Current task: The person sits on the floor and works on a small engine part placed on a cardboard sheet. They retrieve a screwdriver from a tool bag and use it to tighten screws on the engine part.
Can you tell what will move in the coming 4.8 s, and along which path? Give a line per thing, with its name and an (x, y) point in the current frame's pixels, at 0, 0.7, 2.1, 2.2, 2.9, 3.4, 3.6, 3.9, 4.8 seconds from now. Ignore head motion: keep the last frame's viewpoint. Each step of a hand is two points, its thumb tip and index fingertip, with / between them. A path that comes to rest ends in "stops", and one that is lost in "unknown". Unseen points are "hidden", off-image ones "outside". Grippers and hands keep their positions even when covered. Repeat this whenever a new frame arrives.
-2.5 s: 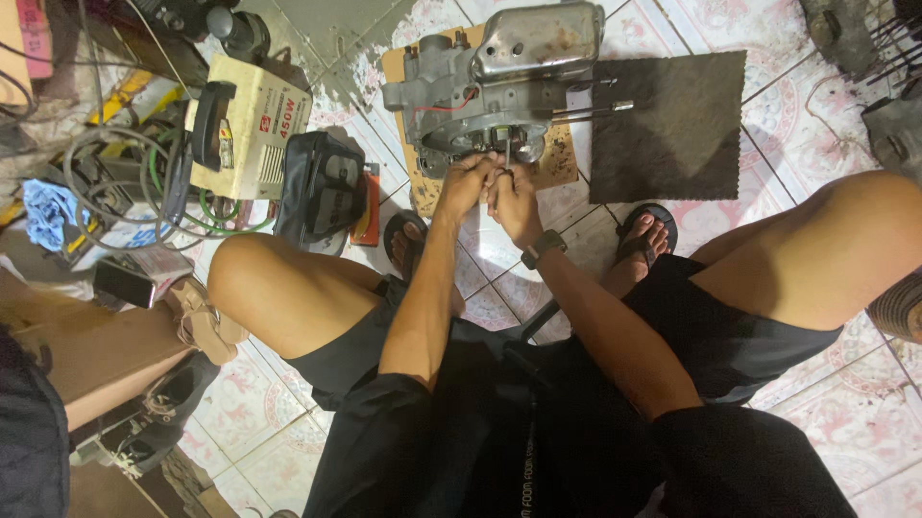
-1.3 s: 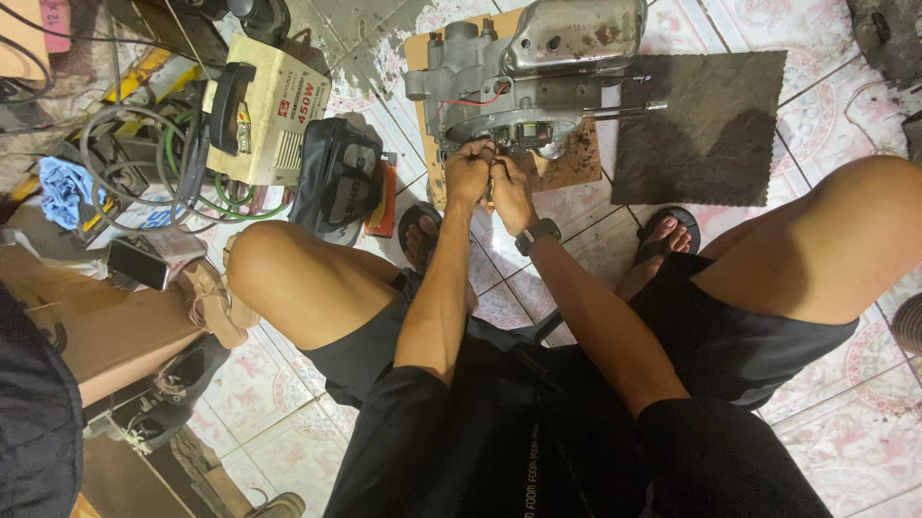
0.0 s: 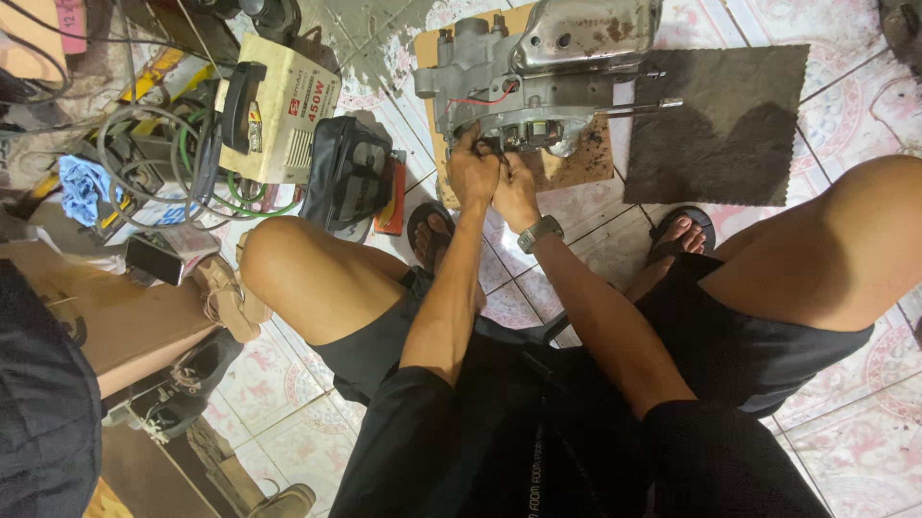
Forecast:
left hand: (480, 147)/(478, 125) (478, 148)/(482, 140) (502, 144)/(504, 143) (501, 144)/(503, 144) (502, 146)/(507, 146) (506, 145)/(508, 145) (507, 145)/(508, 145) (506, 145)/(507, 145) (509, 146)/(502, 149)
right hand: (496, 161)/(486, 162) (501, 162)/(491, 174) (493, 178)/(503, 169) (497, 178)/(499, 173) (495, 180)/(501, 177) (495, 179)/(503, 173) (498, 178)/(497, 176) stops

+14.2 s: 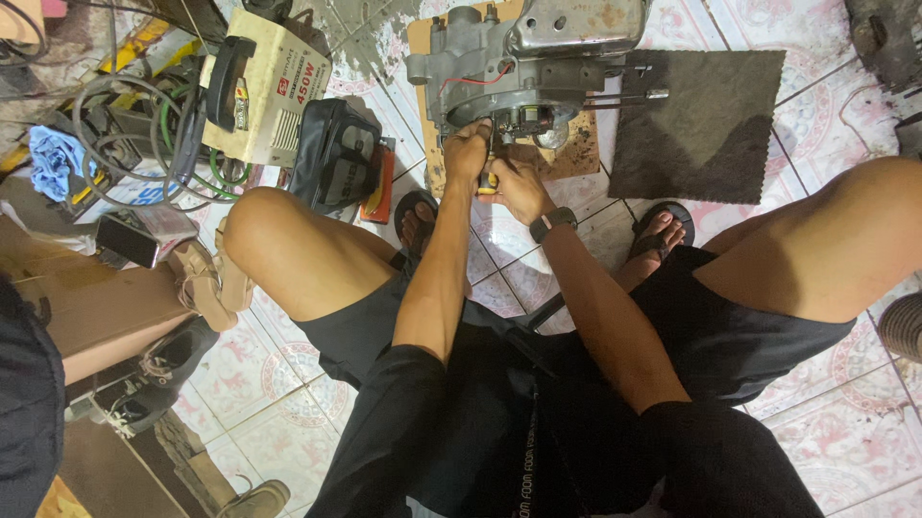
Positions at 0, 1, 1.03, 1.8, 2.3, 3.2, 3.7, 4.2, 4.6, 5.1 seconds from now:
yellow and black screwdriver: (488, 164) (492, 163) (492, 163) (490, 163) (491, 164) (502, 177) (539, 192) (566, 180) (628, 151) (672, 142)
left hand: (492, 122)/(493, 123) (494, 118)/(494, 122) (495, 117)/(494, 121) (491, 119)/(493, 124) (490, 118)/(494, 126) (498, 144)/(499, 149) (531, 168)/(524, 161) (558, 160)/(555, 154) (601, 155)/(596, 148) (641, 125)/(636, 130)
right hand: (485, 162)/(484, 161) (487, 162)/(492, 157) (487, 163)/(489, 159) (486, 163)/(493, 156) (487, 161)/(493, 156) (493, 183)/(491, 170) (534, 202)/(531, 199) (564, 194)/(568, 202) (601, 150)/(598, 149) (651, 129)/(650, 131)

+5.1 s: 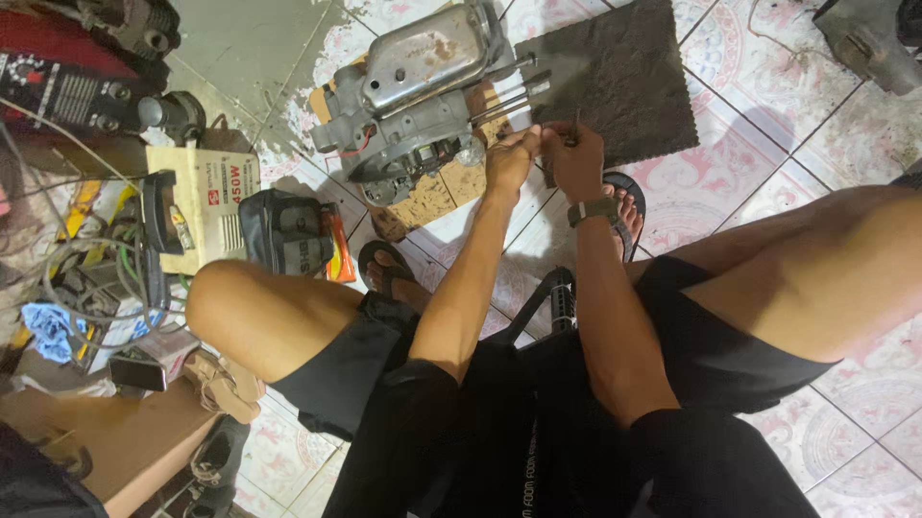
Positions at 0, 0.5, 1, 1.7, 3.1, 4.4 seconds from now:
yellow and black screwdriver: (575, 132) (587, 70) (567, 60) (553, 41) (551, 44) (558, 54)
left hand: (541, 126)/(541, 129) (554, 115)/(553, 107) (537, 123)/(539, 121) (531, 123)/(534, 121) (548, 137)/(543, 119) (546, 124)/(543, 107)
right hand: (549, 128)/(551, 128) (567, 80)/(571, 90) (563, 57)/(559, 63) (556, 33)/(560, 33) (546, 39)/(545, 38) (553, 53)/(554, 52)

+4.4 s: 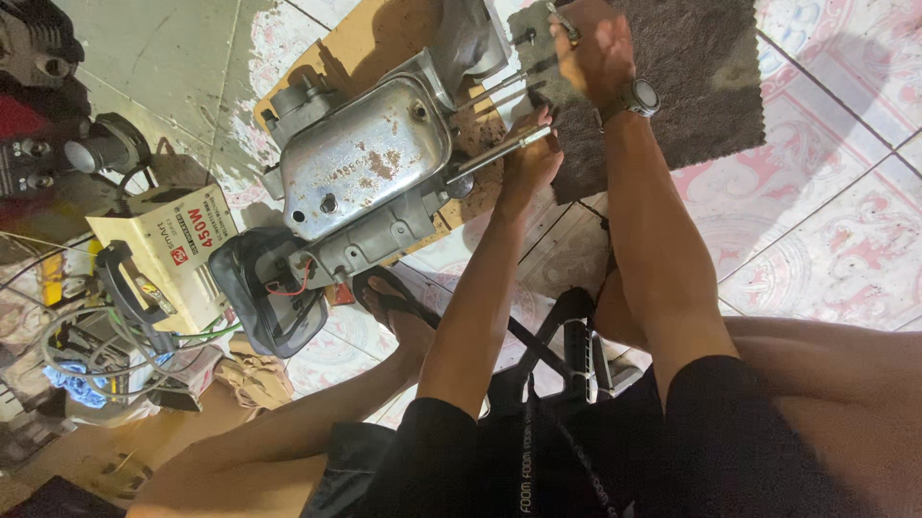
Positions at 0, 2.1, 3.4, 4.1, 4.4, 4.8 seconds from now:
yellow and black screwdriver: (565, 26) (542, 23) (552, 31) (516, 151) (503, 193) (452, 230)
left hand: (551, 130)/(547, 105) (554, 150)/(542, 118) (524, 113)/(524, 81) (555, 202)/(541, 175) (476, 231)/(477, 216) (415, 261)/(413, 236)
right hand: (558, 27)/(560, 22) (543, 23)/(551, 10) (533, 34)/(552, 12) (569, 134)/(574, 132) (500, 222)/(509, 214) (455, 262)/(452, 246)

